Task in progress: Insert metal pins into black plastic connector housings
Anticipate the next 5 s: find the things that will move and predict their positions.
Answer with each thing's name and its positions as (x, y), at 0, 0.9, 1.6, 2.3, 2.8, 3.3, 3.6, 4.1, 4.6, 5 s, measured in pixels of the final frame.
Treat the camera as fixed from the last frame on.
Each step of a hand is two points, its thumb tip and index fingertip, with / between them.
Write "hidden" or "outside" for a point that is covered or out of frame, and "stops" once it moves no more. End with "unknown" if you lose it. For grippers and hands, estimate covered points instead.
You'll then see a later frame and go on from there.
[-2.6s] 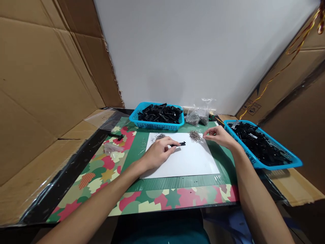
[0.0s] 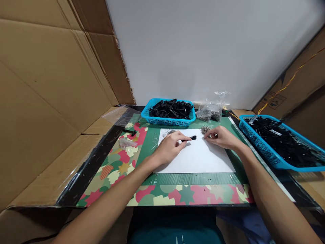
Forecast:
black plastic connector housing: (191, 138) (190, 137) (190, 137) (188, 136) (191, 138) (188, 136) (187, 137) (189, 141) (189, 145) (189, 145)
left hand: (188, 142)/(193, 141) (186, 140)/(192, 138) (187, 140)/(190, 133) (188, 141)/(192, 140) (191, 143)/(193, 143) (189, 139)/(190, 141) (188, 141)/(190, 143) (192, 144)/(190, 137) (194, 148)/(192, 144) (193, 148)/(192, 143)
right hand: (207, 139)/(204, 141) (205, 143)/(206, 145) (205, 145)/(206, 146) (203, 145)/(205, 146) (193, 142)/(195, 144) (190, 140)/(191, 143) (189, 141)/(191, 144) (196, 139)/(200, 141) (195, 142)/(198, 145) (195, 141)/(198, 145)

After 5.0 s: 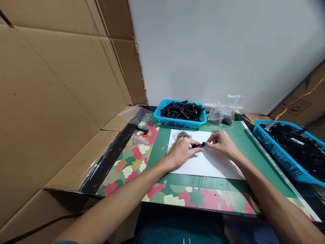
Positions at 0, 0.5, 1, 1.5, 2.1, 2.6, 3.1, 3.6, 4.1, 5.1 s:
black plastic connector housing: (200, 145) (199, 147) (200, 147) (199, 147) (201, 147) (201, 147) (202, 147) (198, 134) (192, 132) (180, 126)
left hand: (204, 149)/(202, 144) (205, 152)/(204, 145) (206, 152)/(204, 145) (205, 151)/(204, 146) (205, 152)/(204, 146) (205, 152)/(204, 147) (205, 153)/(204, 147) (198, 139)/(202, 137) unknown
right hand: (206, 142)/(208, 146) (207, 144)/(210, 148) (207, 144)/(210, 148) (204, 143)/(209, 147) (219, 119)/(219, 137) (207, 128)/(218, 138) (203, 130)/(216, 138) (217, 129)/(222, 133) (197, 138)/(197, 139) (195, 134)/(195, 136)

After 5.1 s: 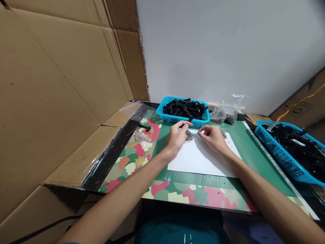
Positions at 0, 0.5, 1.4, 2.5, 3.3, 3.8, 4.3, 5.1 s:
black plastic connector housing: (185, 124) (185, 124) (199, 127) (198, 131) (202, 132) (206, 144) (210, 145) (208, 147)
left hand: (189, 124)/(192, 125) (188, 124)/(191, 126) (206, 137)/(202, 127) (197, 138)/(202, 131) (203, 137)/(207, 135) (202, 147)/(206, 138) (209, 148)/(210, 144) (210, 148)/(211, 147)
right hand: (199, 133)/(198, 135) (202, 134)/(200, 135) (205, 134)/(201, 135) (200, 136)/(197, 138) (219, 123)/(211, 126) (224, 117)/(219, 133) (233, 111)/(227, 133) (227, 112)/(224, 132)

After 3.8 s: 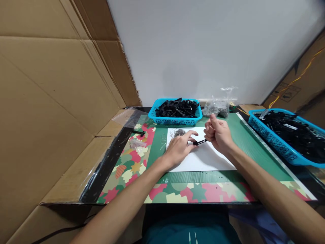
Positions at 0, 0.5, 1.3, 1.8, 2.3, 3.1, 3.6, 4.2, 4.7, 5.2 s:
black plastic connector housing: (200, 142) (203, 143) (201, 145) (201, 145) (198, 145) (198, 127) (264, 110) hidden hidden hidden
left hand: (197, 146)/(199, 136) (203, 145)/(204, 141) (204, 145)/(205, 145) (203, 146)/(205, 147) (202, 146)/(205, 147) (195, 130)/(193, 126) (195, 132)/(197, 126) (196, 134)/(202, 133) (187, 138)/(195, 135) (178, 131)/(183, 126)
right hand: (211, 114)/(210, 130) (220, 107)/(218, 129) (215, 108)/(215, 128) (213, 110)/(214, 129) (214, 110)/(213, 130) (208, 117)/(209, 126) (260, 115)/(264, 121) (265, 102)/(263, 108) (187, 113)/(188, 108) (186, 107)/(187, 108)

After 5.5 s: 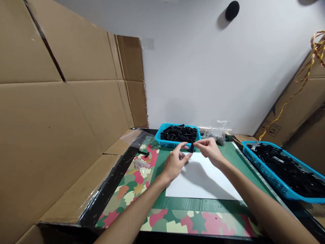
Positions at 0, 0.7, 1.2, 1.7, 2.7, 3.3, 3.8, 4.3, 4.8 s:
black plastic connector housing: (191, 147) (185, 142) (187, 145) (187, 146) hidden hidden (193, 149) (192, 149) (193, 153)
left hand: (191, 154)/(188, 144) (186, 145)/(187, 146) (185, 142)/(183, 153) (196, 153)/(195, 151) (197, 159)/(194, 162) (196, 158)/(192, 161) (199, 155)/(198, 157) (197, 157)/(197, 159) (196, 162)/(194, 146)
right hand: (192, 141)/(194, 149) (196, 158)/(195, 159) (198, 160)/(197, 161) (197, 149)/(200, 154) (197, 156)/(196, 157) (196, 157)/(196, 159) (197, 155)/(198, 158) (196, 156)/(197, 159) (199, 158)/(198, 159)

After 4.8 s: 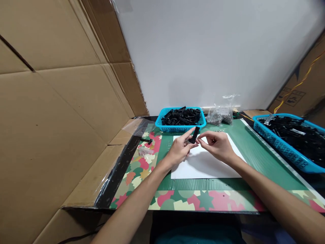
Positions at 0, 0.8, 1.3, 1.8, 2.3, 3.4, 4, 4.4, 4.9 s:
black plastic connector housing: (194, 136) (192, 138) (193, 138) (193, 140) (192, 139) (193, 142) (203, 146) stops
left hand: (198, 145)/(195, 128) (194, 146)/(196, 135) (192, 146)/(195, 135) (190, 148)/(198, 138) (193, 147)/(197, 138) (199, 143)/(203, 144) (201, 150)/(203, 142) (205, 153)/(201, 150) (205, 152)/(203, 150)
right hand: (200, 140)/(199, 142) (199, 144)/(193, 145) (199, 144)/(196, 146) (197, 144)/(195, 146) (197, 144)/(194, 146) (199, 139)/(197, 142) (221, 116)/(220, 136) (225, 113)/(223, 136) (217, 116)/(220, 136)

